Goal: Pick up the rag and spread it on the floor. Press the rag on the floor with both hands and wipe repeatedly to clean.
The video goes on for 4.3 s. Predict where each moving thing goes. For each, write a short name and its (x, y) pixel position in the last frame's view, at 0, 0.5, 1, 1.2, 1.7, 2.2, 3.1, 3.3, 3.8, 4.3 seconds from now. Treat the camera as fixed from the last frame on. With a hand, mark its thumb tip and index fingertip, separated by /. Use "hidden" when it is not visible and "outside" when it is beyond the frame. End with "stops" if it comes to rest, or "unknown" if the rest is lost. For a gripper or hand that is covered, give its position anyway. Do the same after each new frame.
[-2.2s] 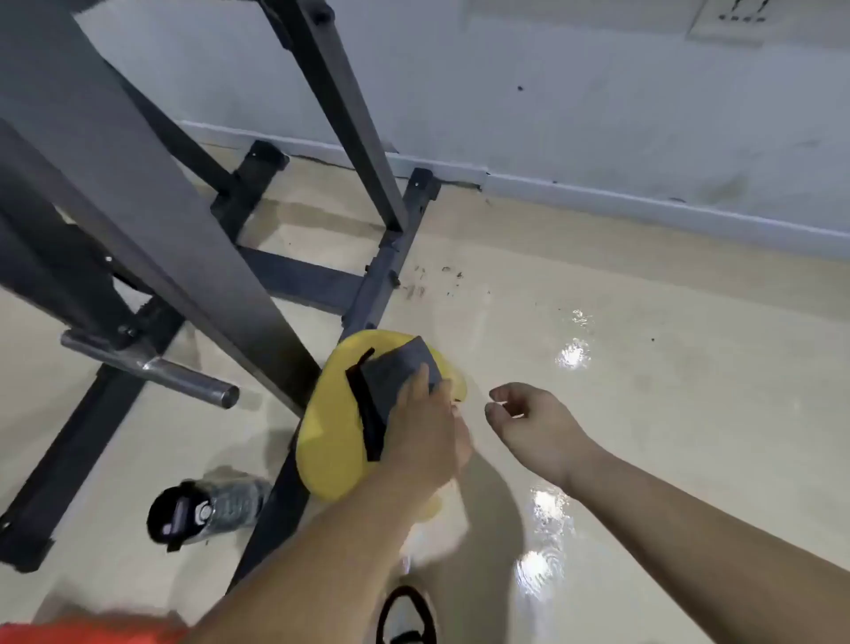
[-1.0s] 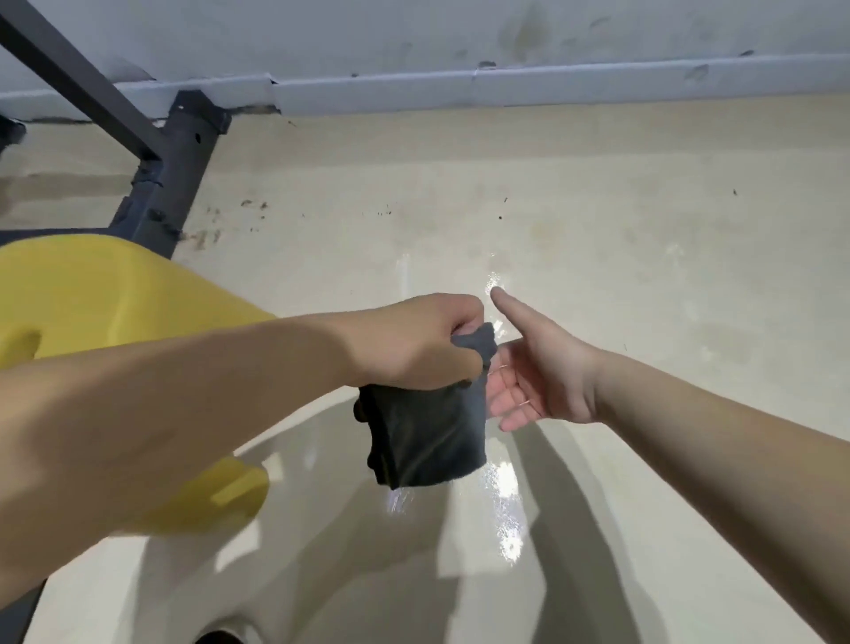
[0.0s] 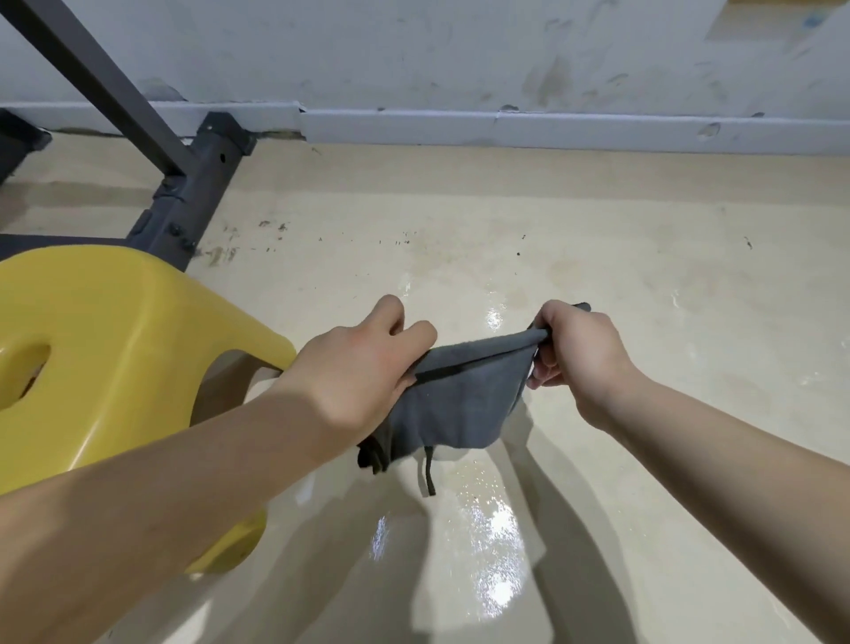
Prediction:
gray and green rag: (458, 394) (470, 494) (460, 551) (456, 535) (450, 427) (594, 568) (608, 497) (611, 499) (596, 488) (480, 338)
left hand: (414, 364)/(404, 355) (438, 491)/(419, 494) (466, 441)/(450, 435) (533, 523)/(488, 456) (493, 401)/(477, 365) (613, 630)/(646, 589) (564, 472)/(575, 443) (581, 469)/(582, 442) (645, 544)/(662, 490) (512, 334)/(508, 297)
right hand: (546, 335)/(529, 346) (640, 484)/(652, 513) (582, 439)/(582, 446) (591, 465)/(584, 460) (647, 477)/(639, 461) (684, 504)/(686, 481) (600, 484)/(615, 439) (612, 504)/(613, 459) (689, 491)/(675, 463) (568, 357)/(574, 338)

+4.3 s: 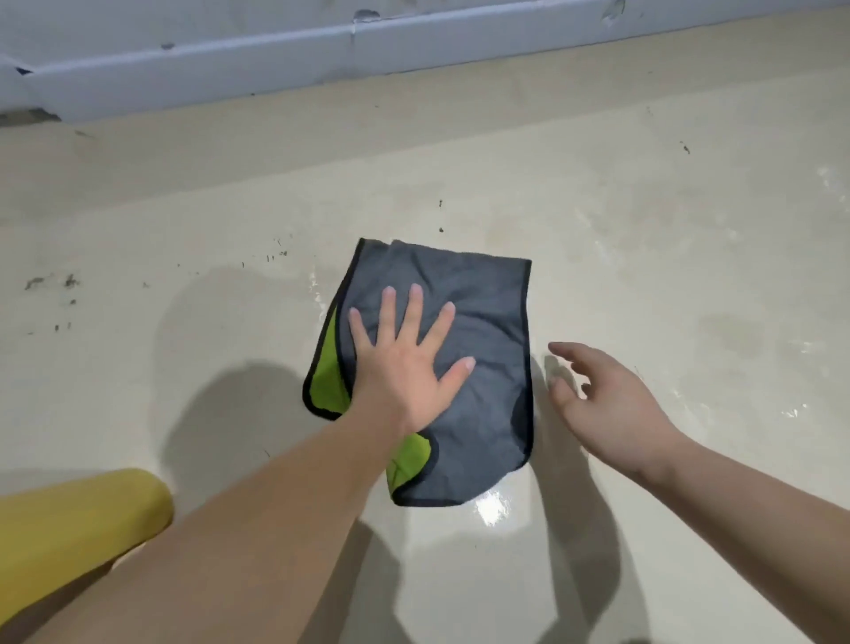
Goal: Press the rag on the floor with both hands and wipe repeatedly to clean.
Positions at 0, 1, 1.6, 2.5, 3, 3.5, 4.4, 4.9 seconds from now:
gray and green rag: (428, 369) (443, 373) (297, 335) (168, 230) (231, 187) (99, 281) (303, 247) (470, 448)
left hand: (468, 354)/(446, 300) (478, 379)/(456, 317) (330, 350)/(323, 292) (192, 207)/(167, 178) (258, 200)/(260, 164) (143, 262)/(84, 260) (363, 240)/(331, 211) (483, 497)/(499, 434)
right hand: (556, 378)/(550, 342) (508, 320)/(491, 279) (366, 312)/(357, 269) (240, 310)/(262, 188) (244, 311)/(260, 191) (241, 309)/(268, 195) (464, 312)/(456, 302) (528, 408)/(530, 408)

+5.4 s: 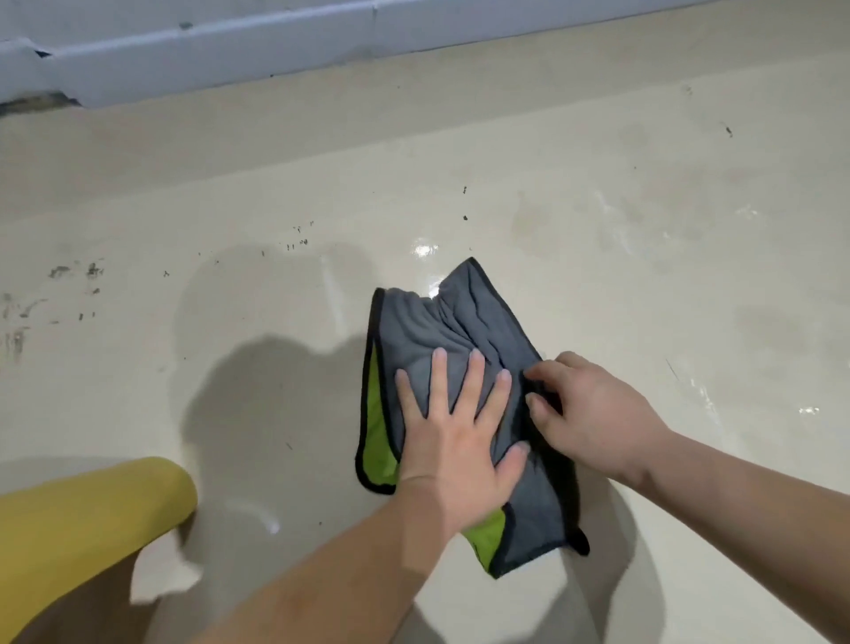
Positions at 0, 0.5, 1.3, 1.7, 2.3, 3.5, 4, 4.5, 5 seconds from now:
gray and green rag: (467, 414) (491, 382) (640, 643) outside outside outside outside outside outside
left hand: (521, 442)/(499, 373) (547, 409)/(525, 347) outside/(610, 611) outside/(586, 590) outside outside outside outside/(748, 637) (765, 606)/(751, 595)
right hand: (530, 395)/(522, 368) (583, 446)/(574, 425) (713, 550)/(727, 561) outside/(657, 611) outside outside outside outside outside/(732, 634)

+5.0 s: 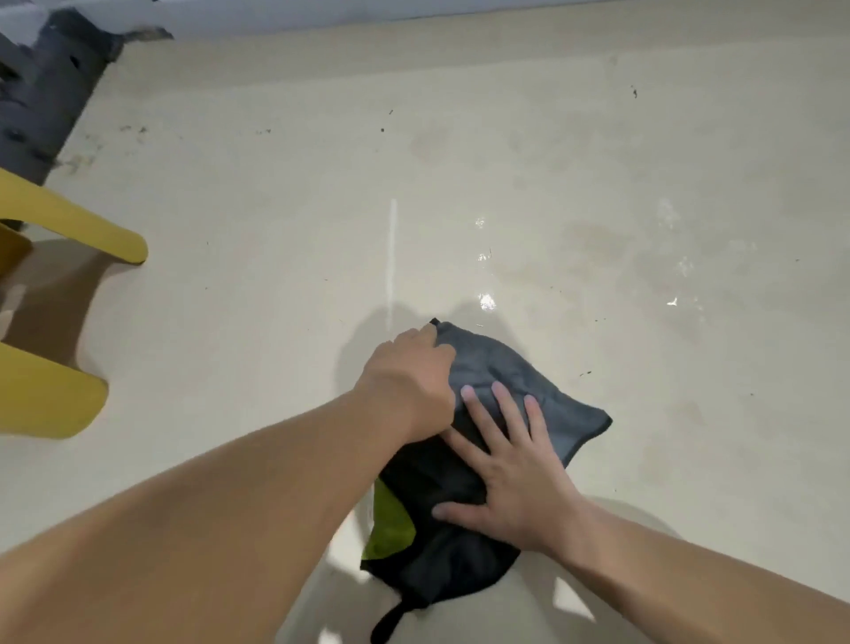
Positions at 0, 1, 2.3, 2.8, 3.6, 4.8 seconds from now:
gray and green rag: (465, 458) (674, 421) (587, 493) (543, 430) (579, 313) (397, 159)
left hand: (444, 377)/(442, 373) (490, 392)/(505, 373) (664, 550)/(659, 475) (528, 412)/(540, 370) (579, 324)/(583, 296) (432, 155)/(421, 128)
right hand: (438, 505)/(444, 424) (624, 429)/(658, 380) (688, 450)/(677, 417) (538, 442)/(579, 380) (603, 303)/(590, 251) (489, 160)/(512, 126)

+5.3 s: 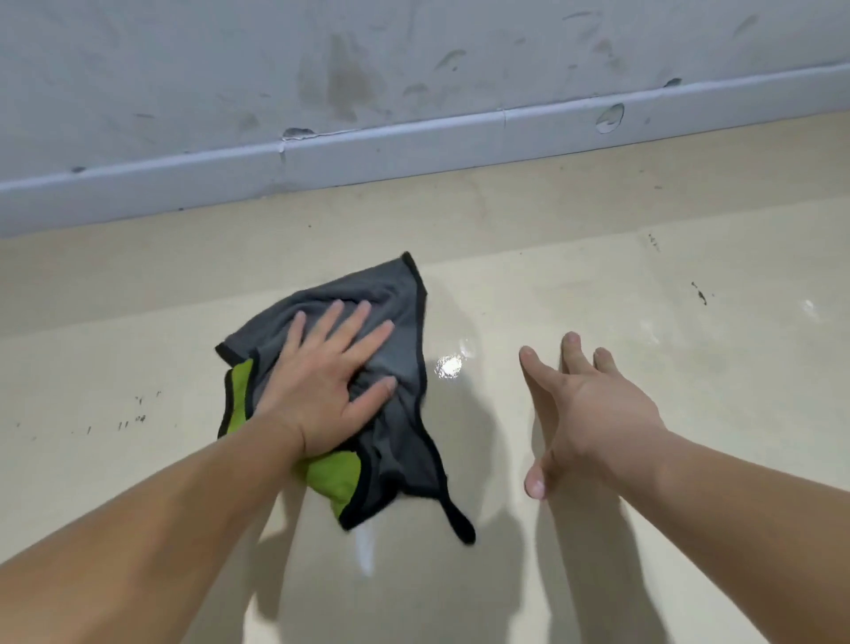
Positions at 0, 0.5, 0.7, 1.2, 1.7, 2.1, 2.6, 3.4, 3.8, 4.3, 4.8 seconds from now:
gray and green rag: (339, 385) (460, 288) (467, 306) (452, 288) (464, 381) outside outside outside outside outside outside
left hand: (390, 380)/(388, 322) (536, 298)/(524, 253) (494, 339)/(515, 303) (512, 289)/(482, 245) (550, 414)/(521, 350) outside outside/(823, 605) outside/(571, 573) outside/(743, 632) outside outside
right hand: (534, 492)/(521, 339) (536, 500)/(522, 356) (530, 492)/(517, 354) (526, 486)/(525, 333) (625, 472)/(622, 389) outside/(706, 573) outside outside/(581, 594) outside outside outside

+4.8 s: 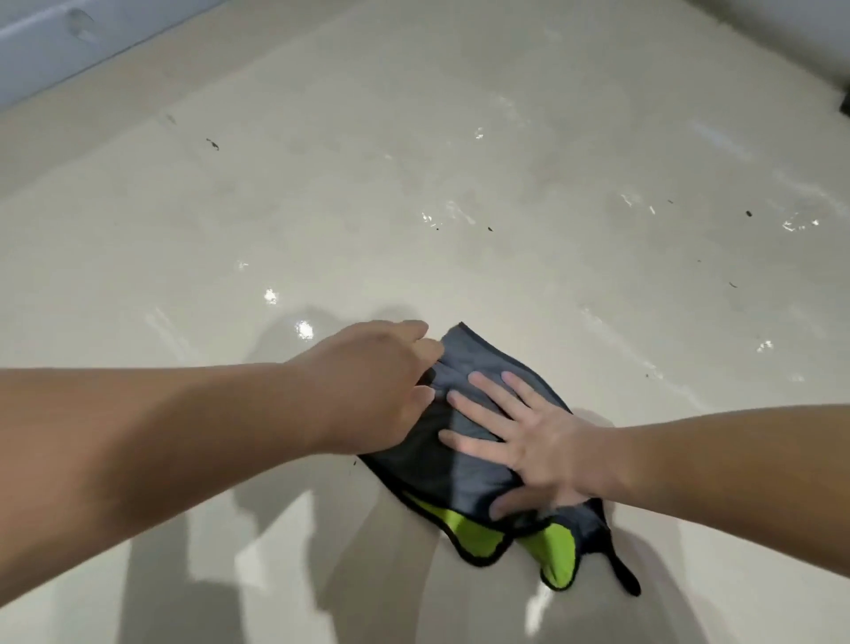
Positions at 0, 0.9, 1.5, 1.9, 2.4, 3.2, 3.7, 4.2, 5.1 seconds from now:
gray and green rag: (489, 451) (697, 443) (599, 486) (668, 340) (712, 403) (438, 413) (319, 256) (372, 331) (240, 375)
left hand: (437, 380)/(428, 367) (642, 405)/(632, 352) (674, 472)/(598, 431) (745, 342)/(711, 288) (722, 427)/(730, 380) (486, 401)/(447, 350) (354, 259)/(334, 201) (407, 359)/(412, 308) (295, 367)/(265, 312)
right hand: (488, 512)/(441, 435) (631, 432)/(648, 379) (754, 411)/(739, 394) outside/(836, 413) outside (557, 324)/(545, 305) (426, 328)/(433, 291) (438, 337)/(440, 298) (313, 279)/(320, 256)

